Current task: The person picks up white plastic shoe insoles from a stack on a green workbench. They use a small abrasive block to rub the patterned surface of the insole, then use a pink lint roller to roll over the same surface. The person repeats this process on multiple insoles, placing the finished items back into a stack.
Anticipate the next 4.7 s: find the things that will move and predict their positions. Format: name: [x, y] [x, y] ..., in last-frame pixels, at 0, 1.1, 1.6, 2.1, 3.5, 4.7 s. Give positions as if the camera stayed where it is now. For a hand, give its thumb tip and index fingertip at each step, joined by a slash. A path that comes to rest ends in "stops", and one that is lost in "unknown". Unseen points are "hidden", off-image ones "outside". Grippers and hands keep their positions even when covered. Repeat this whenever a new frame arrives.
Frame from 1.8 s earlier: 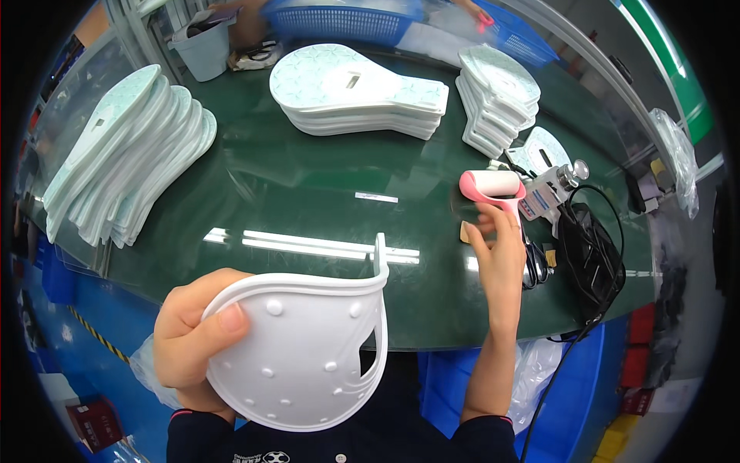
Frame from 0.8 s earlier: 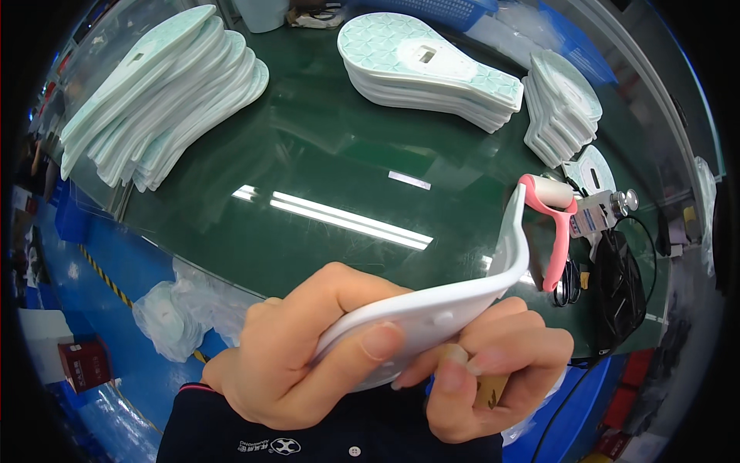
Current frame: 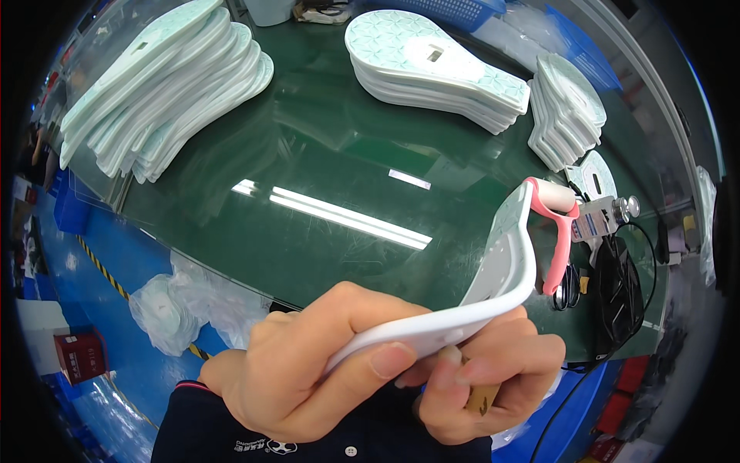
white insole with mint pattern: [474, 307] [457, 308] [460, 311] [409, 344] [352, 277] [479, 233]
small tan abrasive block: [481, 397] [484, 383] [485, 379] hidden [506, 244] [506, 244]
pink lint roller: [558, 214] [558, 214] [558, 214] [558, 214] [568, 230] hidden
left hand: [413, 352]/[408, 329] [413, 338]/[418, 323] [416, 342]/[418, 324] [379, 314]/[392, 309] [291, 211]/[344, 208] [395, 331]/[378, 205]
right hand: [421, 351]/[465, 361] [422, 350]/[479, 352] [426, 348]/[482, 346] [549, 253]/[558, 237] [587, 266]/[598, 249] [584, 279]/[562, 232]

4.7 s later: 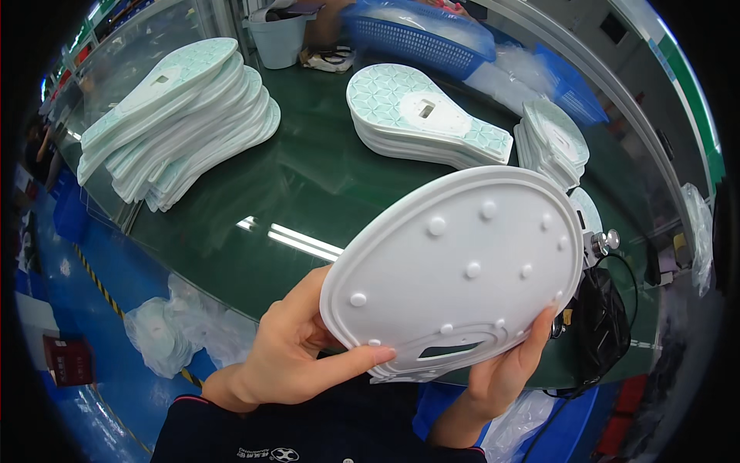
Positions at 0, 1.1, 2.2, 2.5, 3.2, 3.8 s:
white insole with mint pattern: [457, 278] [492, 262] [438, 341] [402, 301] [405, 329] [428, 311]
left hand: [384, 356]/[372, 257] [417, 434]/[403, 306] [387, 361]/[379, 368] [382, 363]/[344, 255] [380, 360]/[392, 354] [388, 327]/[388, 289]
right hand: [556, 312]/[536, 271] [617, 215]/[518, 145] [459, 386]/[509, 282] [451, 345]/[486, 318] [423, 331]/[431, 299] [448, 329]/[505, 268]

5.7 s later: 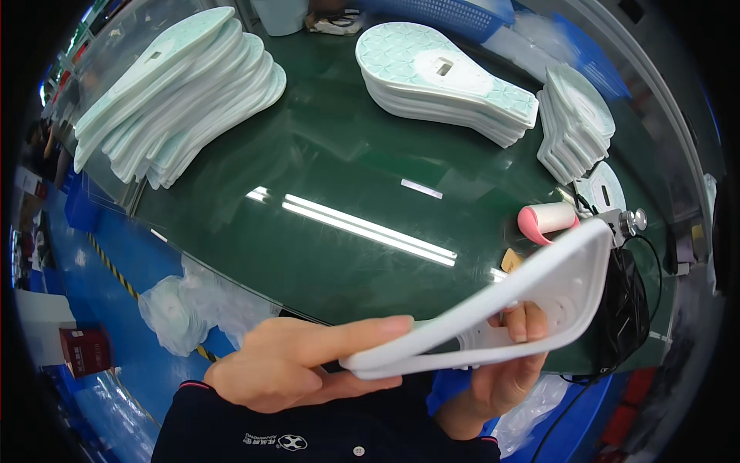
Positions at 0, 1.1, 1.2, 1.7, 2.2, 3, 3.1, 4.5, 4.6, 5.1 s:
white insole with mint pattern: [509, 307] [434, 259] [414, 256] [479, 290] [484, 331] [483, 319] [484, 319] [441, 311] [419, 325] [427, 300]
small tan abrasive block: [511, 260] [508, 260] [507, 260] [506, 307] [488, 417] [495, 415] [491, 415] [523, 267] stops
left hand: [371, 380]/[333, 363] [390, 336]/[397, 308] [379, 321]/[391, 297] [386, 343]/[420, 320] [416, 364]/[444, 348] [420, 365]/[449, 339] [420, 366]/[450, 340] [394, 347]/[337, 236] [394, 329]/[369, 229] [371, 288]/[367, 262]
right hand: [532, 350]/[529, 334] [483, 303]/[503, 251] [508, 273]/[524, 250] [567, 276]/[572, 270] [449, 386]/[498, 388] [461, 372]/[498, 391] [459, 371]/[497, 390] [448, 354]/[483, 294] [454, 357]/[468, 325] [472, 331]/[517, 290]

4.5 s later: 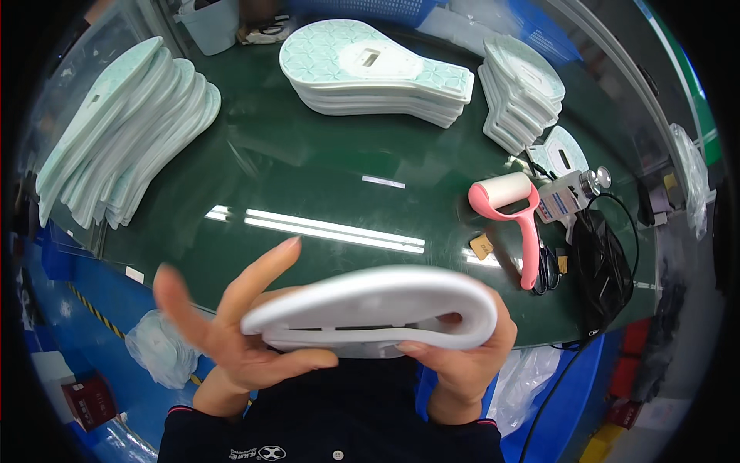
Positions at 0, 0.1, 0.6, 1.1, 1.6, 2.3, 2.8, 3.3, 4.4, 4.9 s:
white insole with mint pattern: [376, 310] [359, 326] [368, 299] [396, 323] [391, 299] [351, 82] [378, 62] [366, 50] [420, 233] [447, 260]
white insole with mint pattern: [94, 98] [94, 98] [94, 98] [94, 98] [94, 98] [94, 98] [94, 98] [89, 103] [421, 237] [427, 275]
left hand: [342, 349]/[260, 250] [344, 331]/[303, 235] [317, 293]/[305, 269] [340, 390]/[338, 357] [364, 353]/[346, 307] [253, 32]/[251, 28] [321, 34]/[289, 46] [171, 61]/[160, 36] [318, 277]/[296, 178] [266, 327]/[297, 245]
right hand: [397, 350]/[423, 286] [399, 355]/[408, 321] [425, 324]/[464, 276] [428, 292]/[425, 235] [430, 284]/[352, 237] [473, 148]/[480, 116] [442, 96]/[478, 83] [453, 182]/[481, 125] [516, 313]/[472, 254] [468, 363]/[573, 288]

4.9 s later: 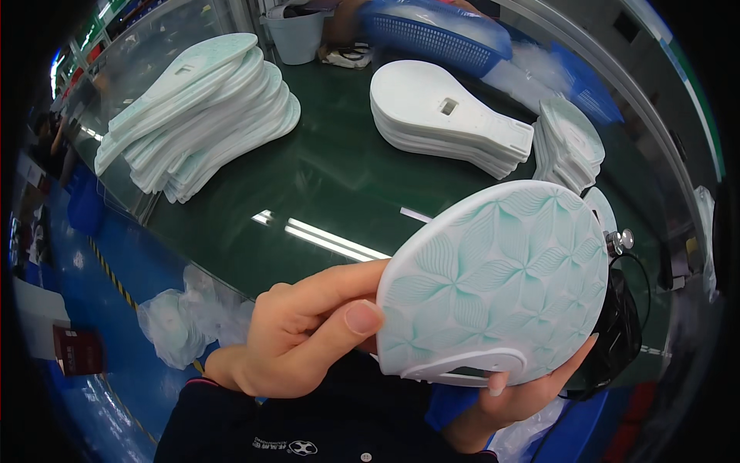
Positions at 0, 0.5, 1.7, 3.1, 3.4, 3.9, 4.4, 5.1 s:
white insole with mint pattern: [491, 289] [491, 286] [467, 293] hidden hidden hidden hidden hidden
white insole with mint pattern: [491, 289] [487, 287] [468, 292] [430, 270] [459, 263] [554, 244] [555, 241] [418, 262]
left hand: [365, 314]/[397, 255] [394, 380]/[367, 222] [389, 355]/[373, 280] [233, 253]/[289, 234] [295, 248]/[356, 226] [395, 411]/[436, 338] [412, 360]/[399, 245] [267, 241]/[397, 202]
right hand: [499, 374]/[587, 325] [546, 365]/[577, 324] [537, 355]/[558, 313] [481, 380]/[477, 323] [550, 314]/[501, 262] [662, 231]/[584, 149] [562, 278]/[564, 175] [517, 344]/[542, 267]

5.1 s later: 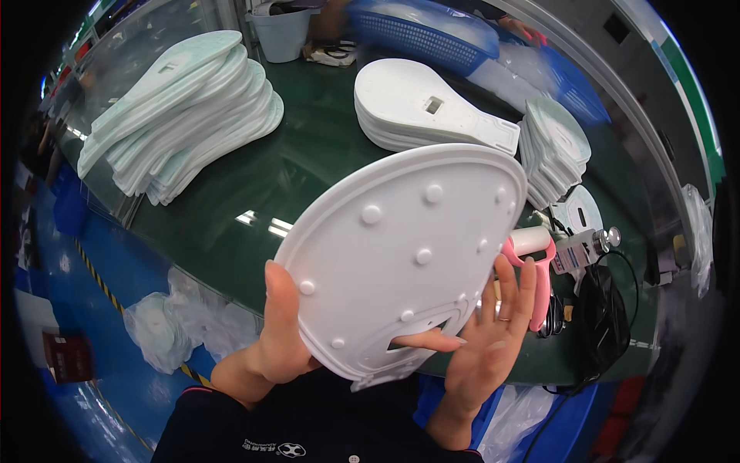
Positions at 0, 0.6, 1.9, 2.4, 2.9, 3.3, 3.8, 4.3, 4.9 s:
white insole with mint pattern: [402, 266] [413, 290] [462, 265] [492, 258] [439, 293] [400, 315] [408, 289] [403, 287] [424, 321]
pink lint roller: [533, 257] [533, 257] [533, 257] [533, 257] [533, 257] [531, 256] [587, 321] [559, 247] [532, 251]
left hand: [246, 247]/[380, 203] [242, 283]/[353, 214] [379, 413]/[424, 392] [389, 423]/[371, 292] [387, 415]/[395, 381] [377, 390]/[369, 346] [391, 366]/[381, 321] [374, 349]/[368, 302] [382, 401]/[417, 389]
right hand: [506, 345]/[529, 266] [477, 356]/[428, 300] [577, 234]/[523, 177] [604, 204]/[550, 147] [525, 212]/[466, 194] [538, 283]/[552, 264] [573, 352]/[611, 323] [565, 289]/[582, 268] [488, 302]/[414, 295]

